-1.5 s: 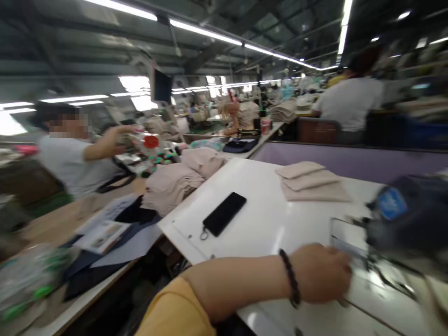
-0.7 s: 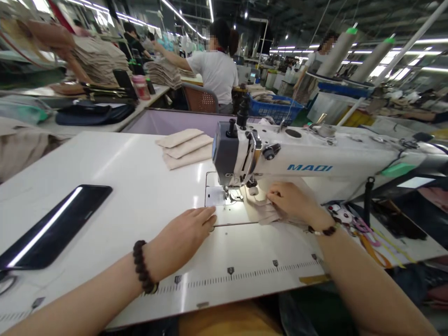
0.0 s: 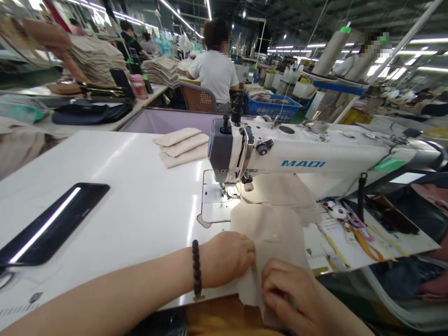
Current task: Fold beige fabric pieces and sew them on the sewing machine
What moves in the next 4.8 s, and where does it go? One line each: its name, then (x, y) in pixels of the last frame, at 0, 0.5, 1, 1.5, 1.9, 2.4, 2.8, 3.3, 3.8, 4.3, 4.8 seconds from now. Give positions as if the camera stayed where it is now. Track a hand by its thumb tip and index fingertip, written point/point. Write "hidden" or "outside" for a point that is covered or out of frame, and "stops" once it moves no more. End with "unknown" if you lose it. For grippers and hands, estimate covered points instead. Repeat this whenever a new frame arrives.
beige fabric piece: (270, 250) (214, 225) (205, 246) (204, 247) (208, 239) (207, 239) (201, 239) (196, 238) stops
small metal thread snips: hidden hidden (259, 255) (261, 257) (257, 253) (252, 250) (249, 247) (244, 244) (244, 241) (243, 238) (241, 236)
right hand: (272, 290)/(276, 313) (253, 284)/(238, 267) (247, 253)/(240, 256) (246, 251)/(251, 267) (240, 246)/(250, 263) (236, 237)/(241, 248) (238, 244)/(232, 235) (233, 238)/(227, 230) (231, 238)/(226, 228) (228, 233)/(229, 227) (228, 231)/(227, 226)

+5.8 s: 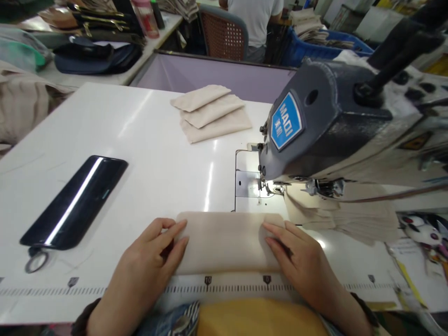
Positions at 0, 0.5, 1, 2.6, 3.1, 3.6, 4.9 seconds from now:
beige fabric piece: (225, 243) (225, 242) (226, 243) (225, 247) (201, 235) (237, 225) (251, 181)

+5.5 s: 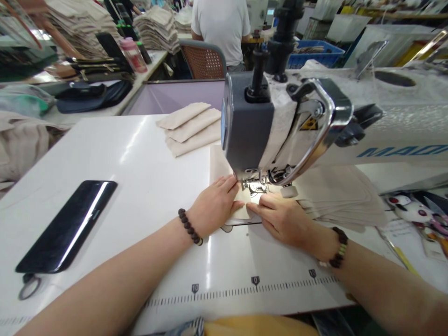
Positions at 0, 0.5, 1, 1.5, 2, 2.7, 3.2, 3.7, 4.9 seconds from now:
beige fabric piece: (231, 184) (230, 183) (229, 180) (226, 172) (223, 166) (200, 214) (202, 215) (204, 191) (194, 155)
left hand: (243, 201)/(240, 191) (243, 201)/(240, 190) (241, 215)/(242, 216) (243, 203)/(243, 203) (241, 198)/(239, 194) (250, 233)/(240, 220) (243, 231)/(243, 232) unknown
right hand: (259, 210)/(250, 211) (261, 211)/(251, 211) (261, 216)/(253, 218) (261, 207)/(247, 199) (261, 206)/(247, 197) (262, 212)/(250, 210) (262, 224)/(255, 228) (261, 209)/(246, 201) (264, 208)/(253, 201)

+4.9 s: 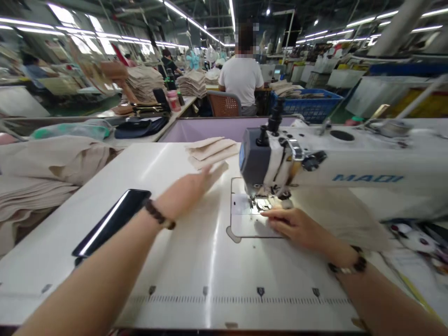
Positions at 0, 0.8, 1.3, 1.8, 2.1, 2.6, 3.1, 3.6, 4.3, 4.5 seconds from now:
beige fabric piece: (214, 175) (213, 207) (218, 215) (228, 222) (228, 220) (230, 223) (241, 214) (243, 204) (242, 199) (242, 198)
small metal thread snips: (270, 216) hidden hidden (264, 238) (260, 238) hidden hidden hidden hidden hidden
left hand: (198, 186)/(212, 169) (321, 296)/(343, 275) (217, 248)/(219, 227) (230, 274)/(237, 244) (224, 254)/(233, 238) (230, 273)/(237, 255) (243, 239)/(248, 218) (250, 225)/(250, 211) (248, 218)/(249, 209) (248, 217)/(250, 207)
right hand: (270, 223)/(261, 217) (262, 238)/(254, 227) (269, 238)/(264, 239) (269, 239)/(262, 240) (270, 240)/(261, 240) (265, 252)/(260, 251) (263, 240)/(259, 239) (261, 232)/(257, 228) (260, 224)/(256, 221) (260, 224)/(256, 220)

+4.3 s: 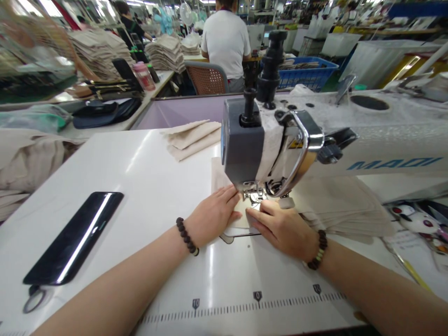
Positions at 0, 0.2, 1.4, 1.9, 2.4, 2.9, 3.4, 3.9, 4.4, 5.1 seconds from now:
beige fabric piece: (231, 194) (231, 194) (225, 177) (224, 175) (199, 214) (203, 225) (206, 209) (204, 191) (202, 189) (193, 154)
left hand: (240, 213)/(241, 202) (240, 212)/(242, 200) (242, 208)/(243, 207) (241, 206)/(242, 202) (250, 226)/(240, 219) (247, 242)/(245, 245) (241, 223)/(247, 224) (239, 206)/(242, 206) (239, 207)/(242, 202) (217, 196)/(222, 196)
right hand: (253, 220)/(249, 216) (254, 220)/(249, 215) (254, 218)/(248, 205) (254, 219)/(249, 207) (258, 214)/(247, 206) (262, 231)/(257, 236) (262, 222)/(250, 220) (262, 217)/(248, 207) (262, 216)/(248, 208) (306, 200)/(307, 205)

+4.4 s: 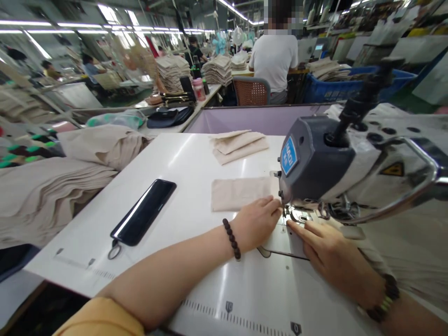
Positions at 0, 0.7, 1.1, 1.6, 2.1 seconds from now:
beige fabric piece: (245, 193) (239, 159) stops
beige fabric piece: (395, 247) (429, 249) (417, 253) (424, 255) hidden
left hand: (279, 220)/(281, 216) (258, 203)/(261, 205) (262, 235)/(268, 234) (265, 245)/(270, 243) (278, 258)/(285, 255)
right hand: (305, 237)/(288, 223) (368, 232)/(370, 239) (365, 231)/(366, 242) (367, 236)/(366, 246) unknown

